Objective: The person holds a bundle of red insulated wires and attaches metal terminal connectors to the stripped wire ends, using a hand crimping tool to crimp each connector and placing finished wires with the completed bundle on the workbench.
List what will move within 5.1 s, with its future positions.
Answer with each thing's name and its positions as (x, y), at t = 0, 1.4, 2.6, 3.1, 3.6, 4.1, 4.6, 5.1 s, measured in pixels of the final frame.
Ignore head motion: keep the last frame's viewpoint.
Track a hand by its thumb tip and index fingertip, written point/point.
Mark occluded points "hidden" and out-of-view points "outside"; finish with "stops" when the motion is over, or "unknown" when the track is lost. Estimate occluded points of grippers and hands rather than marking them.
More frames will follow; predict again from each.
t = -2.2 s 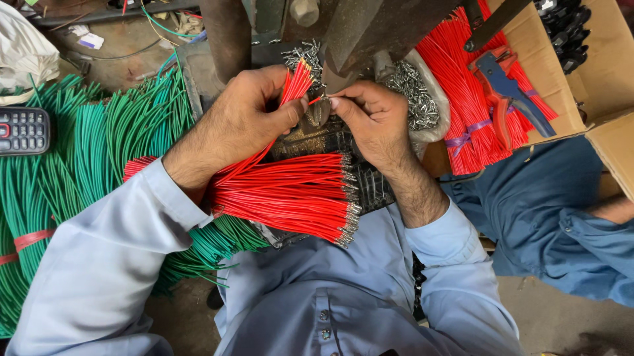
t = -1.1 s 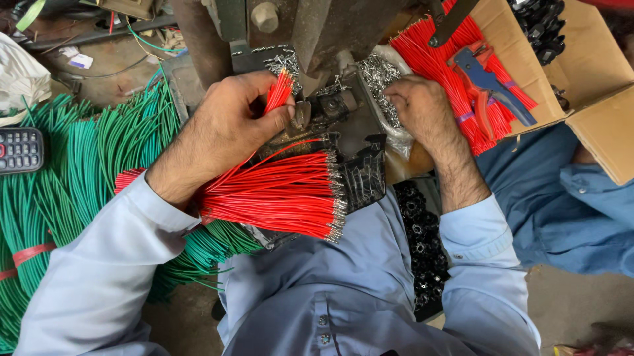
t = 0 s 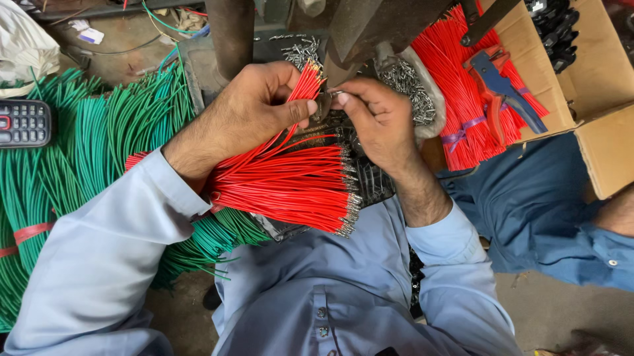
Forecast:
bundle of red wires with stripped ends: (304, 88) (300, 91) (299, 82) (298, 80) (297, 80) (305, 94) (312, 113) (317, 121)
small metal terminal: (334, 91) (341, 119) hidden hidden hidden hidden hidden hidden
small metal terminal: hidden hidden (326, 92) (324, 92) (323, 92) (338, 116) hidden hidden
left hand: (312, 108)/(309, 104) (312, 117)/(306, 103) (305, 100)/(302, 97) (305, 100)/(297, 101) (303, 99)/(299, 96) (315, 120)/(308, 110) (314, 140)/(309, 110) (308, 147)/(319, 106)
right hand: (343, 98)/(337, 89) (361, 114)/(355, 109) (334, 95)/(334, 93) (332, 94)/(331, 94) (333, 94)/(331, 91) (360, 119)/(356, 111) (379, 146)/(381, 131) (373, 140)/(372, 130)

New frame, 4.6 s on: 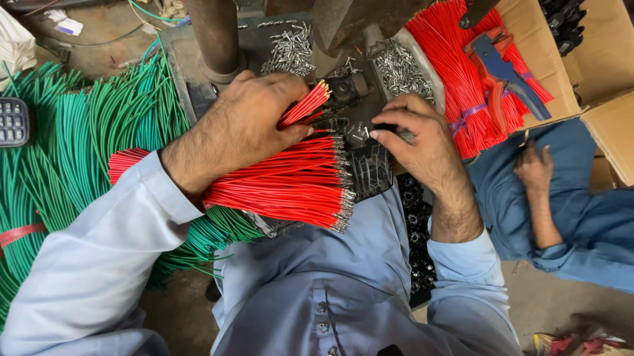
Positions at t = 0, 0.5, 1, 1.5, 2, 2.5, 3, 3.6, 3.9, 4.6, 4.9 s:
bundle of red wires with stripped ends: (305, 105) (311, 113) (316, 112) (317, 112) (308, 107) (311, 108) (309, 94) (300, 80) (301, 79) (306, 88) (308, 90)
left hand: (308, 132)/(303, 102) (303, 140)/(313, 97) (301, 134)/(306, 100) (299, 138)/(298, 104) (297, 135)/(309, 101) (313, 135)/(313, 128) (310, 115)/(301, 116) (304, 101)/(309, 97) (305, 101)/(302, 100) (310, 108)/(310, 103) (312, 113)/(314, 102)
right hand: (377, 137)/(378, 121) (370, 131)/(369, 120) (370, 130)/(369, 118) (365, 132)/(364, 118) (366, 135)/(368, 122) (367, 132)/(367, 123) (384, 118)/(379, 117) (377, 122)/(378, 119) stops

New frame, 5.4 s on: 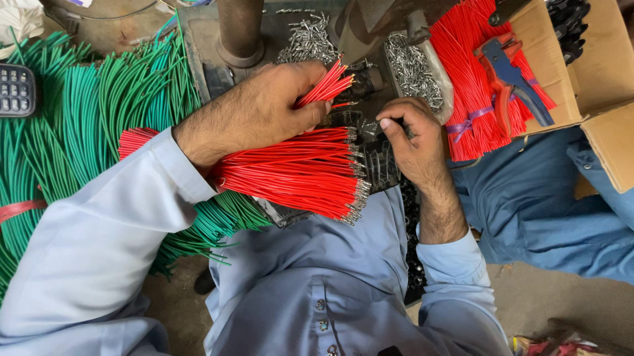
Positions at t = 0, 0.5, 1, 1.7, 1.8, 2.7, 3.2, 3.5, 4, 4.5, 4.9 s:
bundle of red wires with stripped ends: (326, 86) (328, 87) (329, 90) (320, 82) (319, 82) (299, 53) (309, 64) (315, 71) (314, 73) (306, 61) (305, 58)
small metal terminal: hidden hidden hidden hidden hidden (350, 101) (341, 76) (340, 76) hidden hidden hidden
small metal terminal: hidden hidden hidden hidden hidden hidden hidden hidden (349, 72) (330, 77) (333, 76)
left hand: (324, 111)/(320, 99) (325, 112)/(323, 95) (327, 114)/(329, 92) (326, 109)/(320, 106) (323, 107)/(321, 102) (316, 70)/(313, 76) (320, 88)/(319, 82) (324, 94)/(321, 93) (323, 101)/(326, 93) (315, 85)/(318, 80) (315, 78)/(320, 80)
right hand: (383, 120)/(384, 117) (381, 121)/(384, 118) (380, 122)/(382, 118) (380, 90)/(377, 81) (364, 87)/(362, 70) (359, 102)/(359, 98) (351, 76)/(351, 74) (352, 75)/(351, 71) (362, 75)/(360, 70) (341, 79)/(340, 74) (341, 78)/(339, 72)

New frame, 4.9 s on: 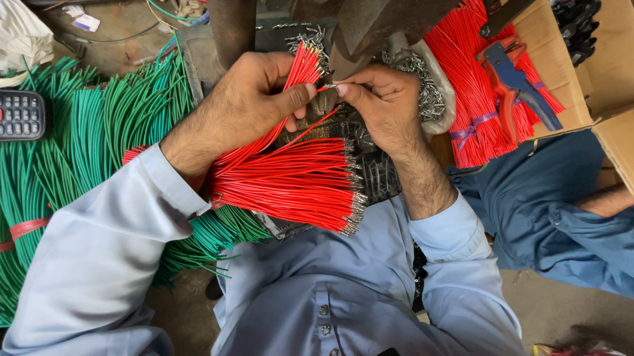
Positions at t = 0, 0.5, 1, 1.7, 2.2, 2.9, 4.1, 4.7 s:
bundle of red wires with stripped ends: (303, 70) (305, 70) (305, 81) (306, 74) (307, 71) (311, 74) (318, 84) (320, 87)
small metal terminal: (333, 86) (332, 84) (342, 102) hidden hidden hidden hidden hidden
small metal terminal: hidden hidden hidden (371, 130) (358, 83) (337, 86) (345, 88) (345, 89)
left hand: (313, 90)/(319, 91) (312, 91)/(318, 92) (317, 113)/(315, 95) (316, 99)/(316, 94) (317, 97)/(319, 96) (317, 99)/(321, 96) (325, 106)/(321, 91) (325, 108)/(322, 92)
right hand: (341, 87)/(339, 81) (341, 87)/(340, 84) (366, 110)/(360, 104) (380, 132)/(383, 127) (368, 86)/(364, 82) (348, 88)/(346, 83) (350, 94)/(349, 84) (350, 94)/(350, 84)

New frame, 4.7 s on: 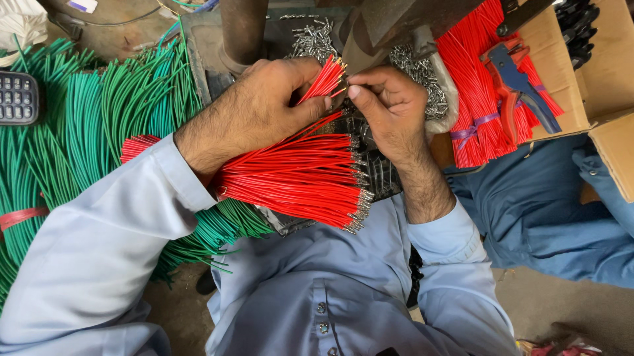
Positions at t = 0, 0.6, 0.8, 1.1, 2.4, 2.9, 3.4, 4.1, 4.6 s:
bundle of red wires with stripped ends: (325, 81) (328, 84) (329, 84) (325, 75) (311, 67) stops
left hand: (330, 103)/(327, 87) (333, 103)/(333, 88) (332, 103)/(332, 89) (325, 97)/(328, 77) (314, 92)/(312, 90) (313, 89)/(311, 87) (319, 89)/(307, 93) (314, 90)/(315, 87) (312, 88)/(310, 84)
right hand: (353, 90)/(354, 80) (357, 91)/(360, 81) (358, 91)/(359, 80) (359, 89)/(358, 80) (358, 86)/(358, 77) (346, 85)/(344, 81) (371, 111)/(367, 103) (356, 85)/(353, 73) (344, 85)/(343, 82)

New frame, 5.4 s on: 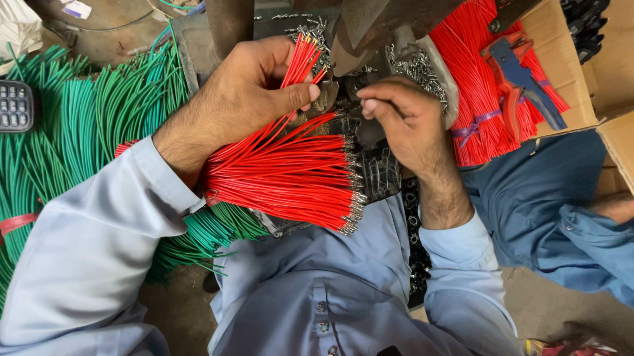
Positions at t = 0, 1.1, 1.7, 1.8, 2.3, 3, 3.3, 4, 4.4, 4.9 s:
small metal terminal: (361, 99) (332, 81) hidden hidden hidden hidden hidden hidden hidden hidden
small metal terminal: hidden hidden hidden hidden hidden hidden hidden (371, 90) (336, 81) (337, 86)
right hand: (369, 103)/(363, 94) (340, 85)/(340, 80) (416, 101)/(416, 90) (422, 84)/(422, 77) (383, 133)/(379, 120) (387, 125)/(381, 108) (387, 121)/(384, 108) (377, 91)/(370, 83) (348, 79)/(346, 76) (343, 82)/(339, 79)

